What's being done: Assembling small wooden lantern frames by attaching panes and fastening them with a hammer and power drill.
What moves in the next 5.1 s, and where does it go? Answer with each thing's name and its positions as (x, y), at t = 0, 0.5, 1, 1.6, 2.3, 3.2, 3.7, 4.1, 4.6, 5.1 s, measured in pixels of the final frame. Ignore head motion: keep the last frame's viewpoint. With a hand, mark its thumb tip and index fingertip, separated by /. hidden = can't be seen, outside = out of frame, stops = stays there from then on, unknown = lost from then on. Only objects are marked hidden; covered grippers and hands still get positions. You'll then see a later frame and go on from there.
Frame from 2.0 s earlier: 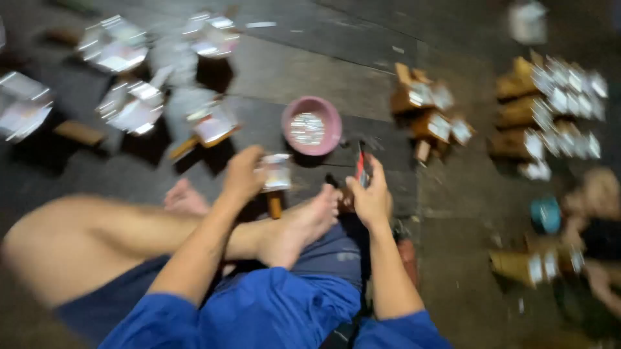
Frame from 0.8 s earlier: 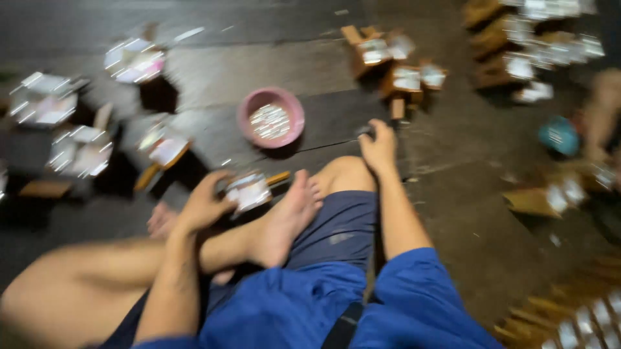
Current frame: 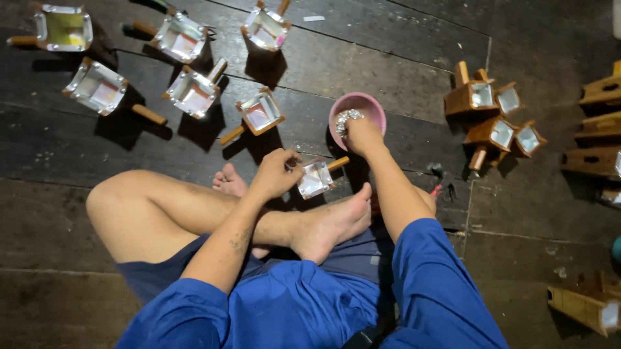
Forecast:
metal-lined wooden lantern frame with handle: (314, 178) (302, 176) stops
left hand: (298, 171)/(298, 162) (297, 164)/(293, 149) (297, 167)/(290, 149) (297, 167)/(293, 153) (303, 161)/(302, 151) (297, 164)/(298, 143) (298, 164)/(301, 141) (297, 165)/(295, 140) (298, 164)/(296, 147) (299, 164)/(297, 152)
right hand: (352, 136)/(347, 132) (312, 177)/(314, 170) (310, 173)/(312, 169) (328, 162)/(325, 148) (315, 157)/(313, 157) (311, 166)/(311, 157) (312, 166)/(312, 148) (313, 165)/(313, 160) stops

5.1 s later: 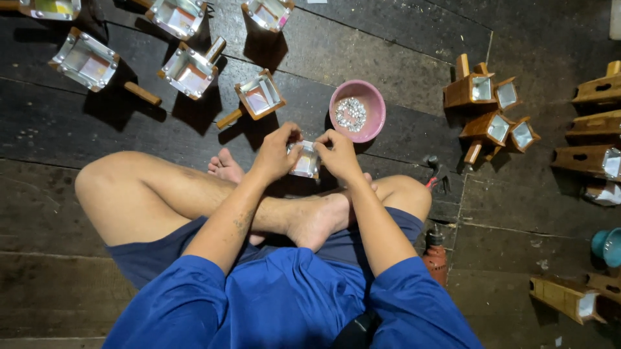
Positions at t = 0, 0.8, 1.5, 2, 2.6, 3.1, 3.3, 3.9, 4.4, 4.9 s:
red corded power drill: (435, 264) (435, 264) (454, 274) (399, 165) (311, 117) (300, 114) (298, 115) (292, 115) (255, 98) (229, 90)
left hand: (299, 147)/(299, 135) (305, 144)/(308, 136) (299, 150)/(309, 144) (306, 148)/(307, 140) (308, 145)/(306, 139) stops
right hand: (316, 148)/(317, 147) (452, 221)/(464, 221) (463, 290)/(463, 269) (469, 238)/(502, 185) (410, 210)/(430, 162) (404, 205)/(421, 157) (403, 204)/(420, 157) (401, 202)/(418, 155) (385, 193)/(401, 144) (376, 187)/(387, 138)

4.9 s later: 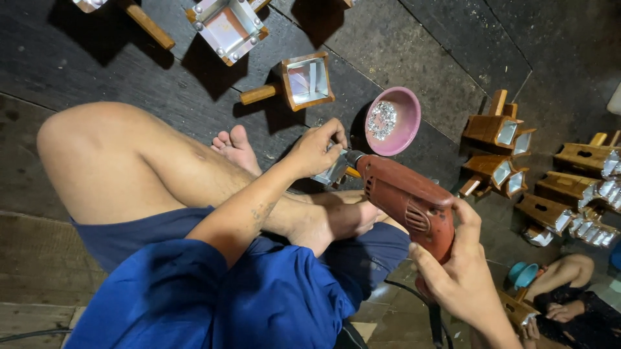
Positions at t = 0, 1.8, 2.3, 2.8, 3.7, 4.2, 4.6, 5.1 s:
red corded power drill: (408, 202) (402, 304) hidden hidden hidden hidden hidden hidden
left hand: (338, 148)/(339, 140) (337, 150)/(337, 145) (336, 153)/(340, 148) (340, 151)/(339, 145) (337, 155)/(333, 151) (336, 156)/(330, 152) (336, 157)/(331, 154) (338, 149)/(333, 146)
right hand: (420, 250)/(449, 199) (590, 297)/(575, 269) unknown

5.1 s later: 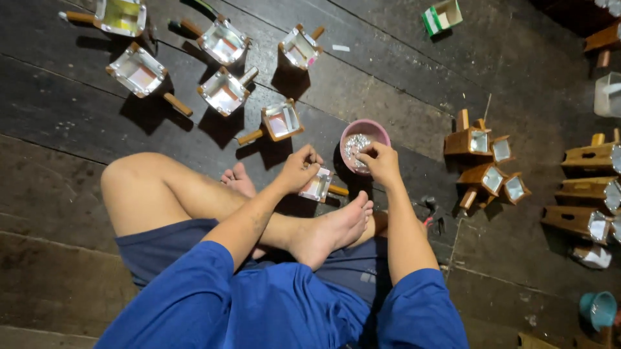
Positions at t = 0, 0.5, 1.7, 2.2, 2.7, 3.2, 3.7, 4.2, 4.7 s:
red-handled claw hammer: (429, 216) (429, 216) (429, 216) (429, 216) (433, 217) (389, 190) (343, 180) (340, 185) (339, 191)
right hand: (359, 159)/(361, 152) (335, 174)/(332, 168) (325, 173)/(326, 171) (341, 168)/(343, 165) (427, 220)/(431, 222) (376, 206)/(399, 176) (341, 197)/(342, 180) stops

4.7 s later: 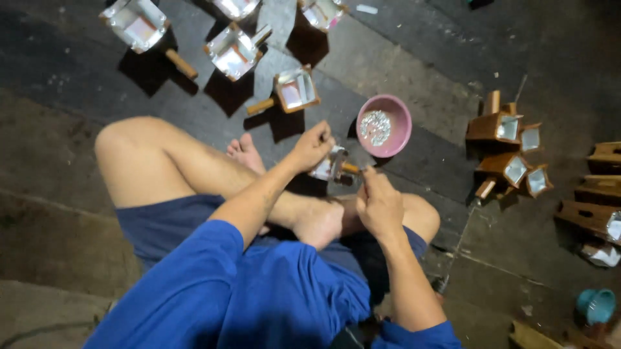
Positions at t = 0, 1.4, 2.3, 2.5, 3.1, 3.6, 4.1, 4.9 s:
red-handled claw hammer: (357, 176) (448, 204) stops
red corded power drill: (391, 323) (391, 323) (467, 272) (515, 240) (373, 156) (367, 153) (362, 152) (347, 148)
right hand: (360, 186)/(358, 168) (445, 267)/(463, 277) unknown

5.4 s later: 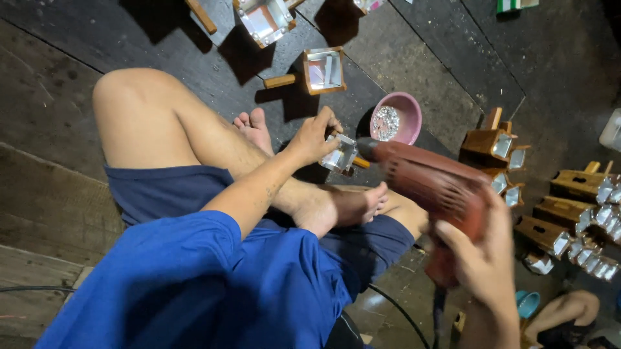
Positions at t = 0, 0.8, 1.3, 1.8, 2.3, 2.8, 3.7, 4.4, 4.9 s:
metal-lined wooden lantern frame with handle: (339, 154) (344, 157) (345, 160) (351, 159) (350, 158) (351, 157) (348, 155) stops
red corded power drill: (434, 188) (391, 310) (396, 315) hidden hidden hidden hidden hidden hidden
left hand: (334, 143)/(332, 126) (336, 144)/(336, 130) (341, 148)/(340, 135) (345, 148)/(346, 138) (346, 147)/(340, 136) (345, 146)/(340, 133) (344, 143)/(337, 129) stops
right hand: (446, 232)/(475, 183) (385, 327)/(379, 312) (435, 224)/(445, 216) (395, 129)/(395, 126) (396, 132)/(396, 131) (396, 137)/(399, 132) (363, 146)/(361, 138) (344, 143)/(346, 137) (347, 142)/(350, 137)

